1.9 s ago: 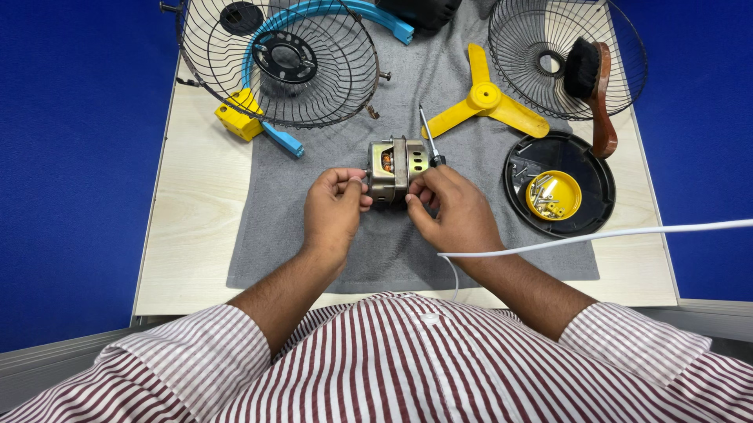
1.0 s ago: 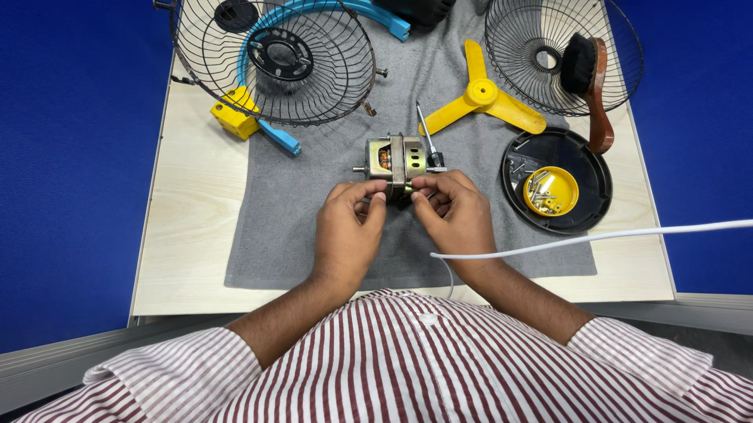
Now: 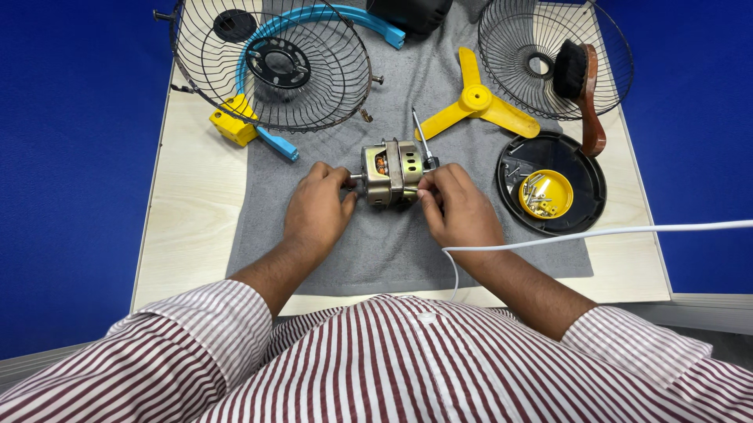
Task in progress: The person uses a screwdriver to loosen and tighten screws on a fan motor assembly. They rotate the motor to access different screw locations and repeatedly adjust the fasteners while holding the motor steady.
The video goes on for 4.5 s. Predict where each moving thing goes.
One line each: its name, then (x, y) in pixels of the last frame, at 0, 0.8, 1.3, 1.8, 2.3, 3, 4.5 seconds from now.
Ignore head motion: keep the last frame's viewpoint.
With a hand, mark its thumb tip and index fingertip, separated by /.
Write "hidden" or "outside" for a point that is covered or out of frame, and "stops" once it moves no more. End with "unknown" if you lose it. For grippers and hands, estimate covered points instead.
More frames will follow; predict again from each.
metal fan motor: (392, 172) (382, 173) (382, 173) (382, 173) (382, 173) (402, 167) (378, 177)
long metal bolt: (412, 190) (449, 194) (469, 174) (465, 172) (464, 168) (462, 161) (568, 163)
left hand: (352, 200)/(348, 184) (327, 202)/(321, 202) (345, 189)/(335, 185) (324, 185)/(315, 184) (330, 145)/(329, 147) (430, 169)/(431, 124) (392, 174)/(362, 136)
right hand: (420, 195)/(426, 188) (460, 195)/(454, 202) (454, 180)/(471, 158) (448, 176)/(472, 170) (484, 137)/(471, 147) (468, 146)/(447, 147) (563, 162)/(560, 159)

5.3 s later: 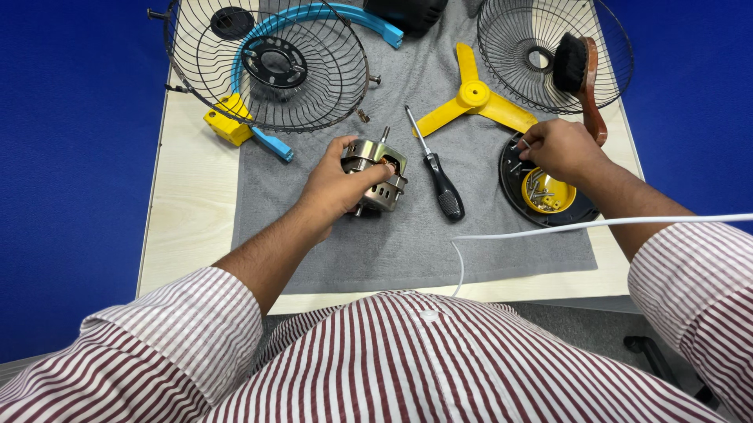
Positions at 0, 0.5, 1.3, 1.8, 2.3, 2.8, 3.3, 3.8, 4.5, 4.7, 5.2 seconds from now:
metal fan motor: (374, 176) (370, 172) (374, 185) (383, 196) (368, 203) (367, 204) (365, 205) (365, 206) (370, 203) (368, 203) (372, 211)
black-handled screwdriver: (433, 163) (433, 163) (433, 163) (433, 163) (433, 163) (433, 163) (433, 163) (433, 163) (433, 163) (433, 163) (426, 179)
left hand: (388, 174)/(356, 141) (379, 162)/(348, 143) (387, 171)/(340, 167) (389, 223)/(353, 208) (375, 192)/(352, 167) (371, 191)/(353, 178) (370, 192)/(352, 178) (368, 193)/(351, 181) (367, 188)/(352, 178) (366, 188)/(351, 178) (363, 186)/(351, 166)
right hand: (528, 154)/(524, 150) (535, 147)/(532, 136) (415, 188)/(407, 177) (416, 187)/(401, 164) (394, 200)/(381, 172) (385, 197)/(380, 174) (390, 216)/(381, 176) (385, 197)/(381, 179) (389, 168)/(394, 163) (435, 169)/(448, 140) (425, 188)/(442, 190)

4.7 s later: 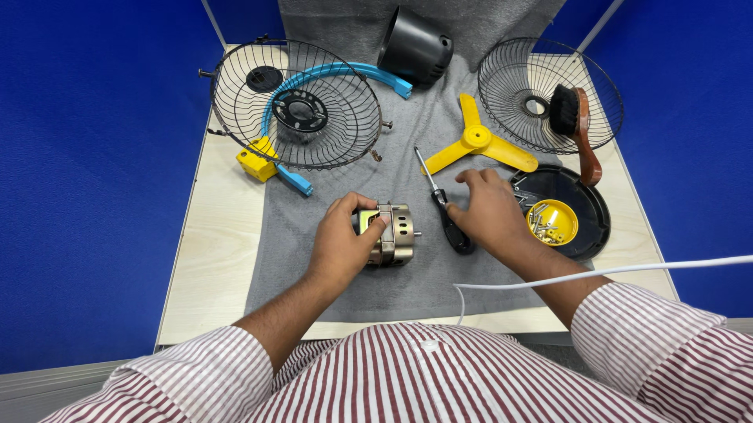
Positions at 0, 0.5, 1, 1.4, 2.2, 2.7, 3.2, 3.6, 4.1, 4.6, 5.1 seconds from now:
metal fan motor: (387, 233) (391, 240) (382, 242) stops
black-handled screwdriver: (441, 200) (445, 213) (429, 192) (323, 185) (283, 223) (289, 220) (293, 218) (290, 216) (289, 220) (285, 214) (291, 218)
left hand: (385, 220)/(371, 210) (383, 218)/(372, 200) (400, 193)/(382, 164) (273, 179)/(278, 180) (225, 215)/(237, 216) (233, 210)/(246, 210) (237, 207)/(249, 206) (234, 192)/(244, 215) (240, 194)/(244, 224) (244, 226)/(252, 200) (247, 225)/(256, 204)
right hand: (449, 205)/(461, 178) (439, 222)/(455, 225) (415, 160)/(409, 169) (448, 171)/(439, 184) (441, 193)/(435, 203) (441, 194)/(435, 204) (400, 245)/(399, 206) (398, 252)/(397, 204) (398, 215)/(395, 215) (393, 212)/(392, 213) (397, 216)/(397, 218)

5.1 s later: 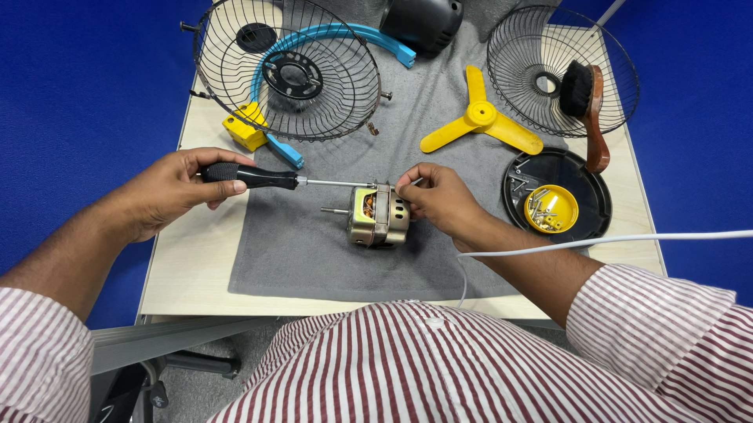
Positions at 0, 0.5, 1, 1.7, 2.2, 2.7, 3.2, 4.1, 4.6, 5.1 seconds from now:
left hand: (242, 190)/(253, 169) (271, 197)/(252, 193) (285, 205)/(262, 191) (266, 196)/(266, 183) (263, 172)/(261, 176) (246, 158)/(245, 165) (237, 163)/(243, 164) (230, 165)/(237, 168) (229, 153)/(236, 173) (231, 166)/(237, 174)
right hand: (399, 189)/(399, 190) (395, 195)/(402, 183) (359, 245)/(401, 187) (356, 246)/(400, 188) (356, 244)/(402, 187) (356, 244)/(404, 185) (398, 210)/(395, 180) stops

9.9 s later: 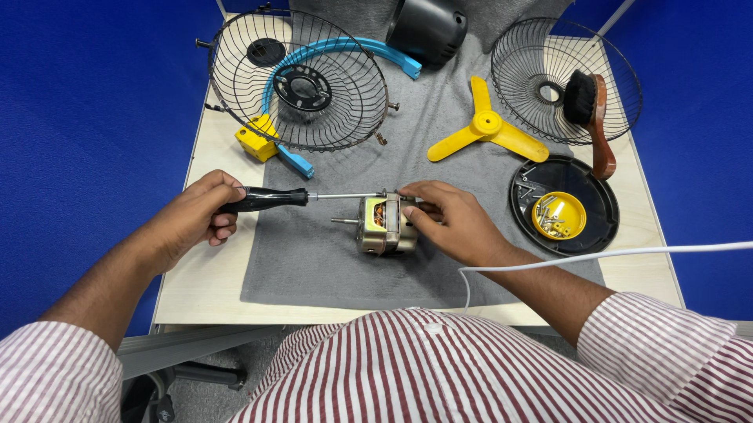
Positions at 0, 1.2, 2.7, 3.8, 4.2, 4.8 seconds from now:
right hand: (407, 213)/(404, 195) (405, 212)/(402, 196) (405, 198)/(408, 196) (409, 199)/(410, 199) (408, 200)/(411, 200) (417, 192)/(417, 194)

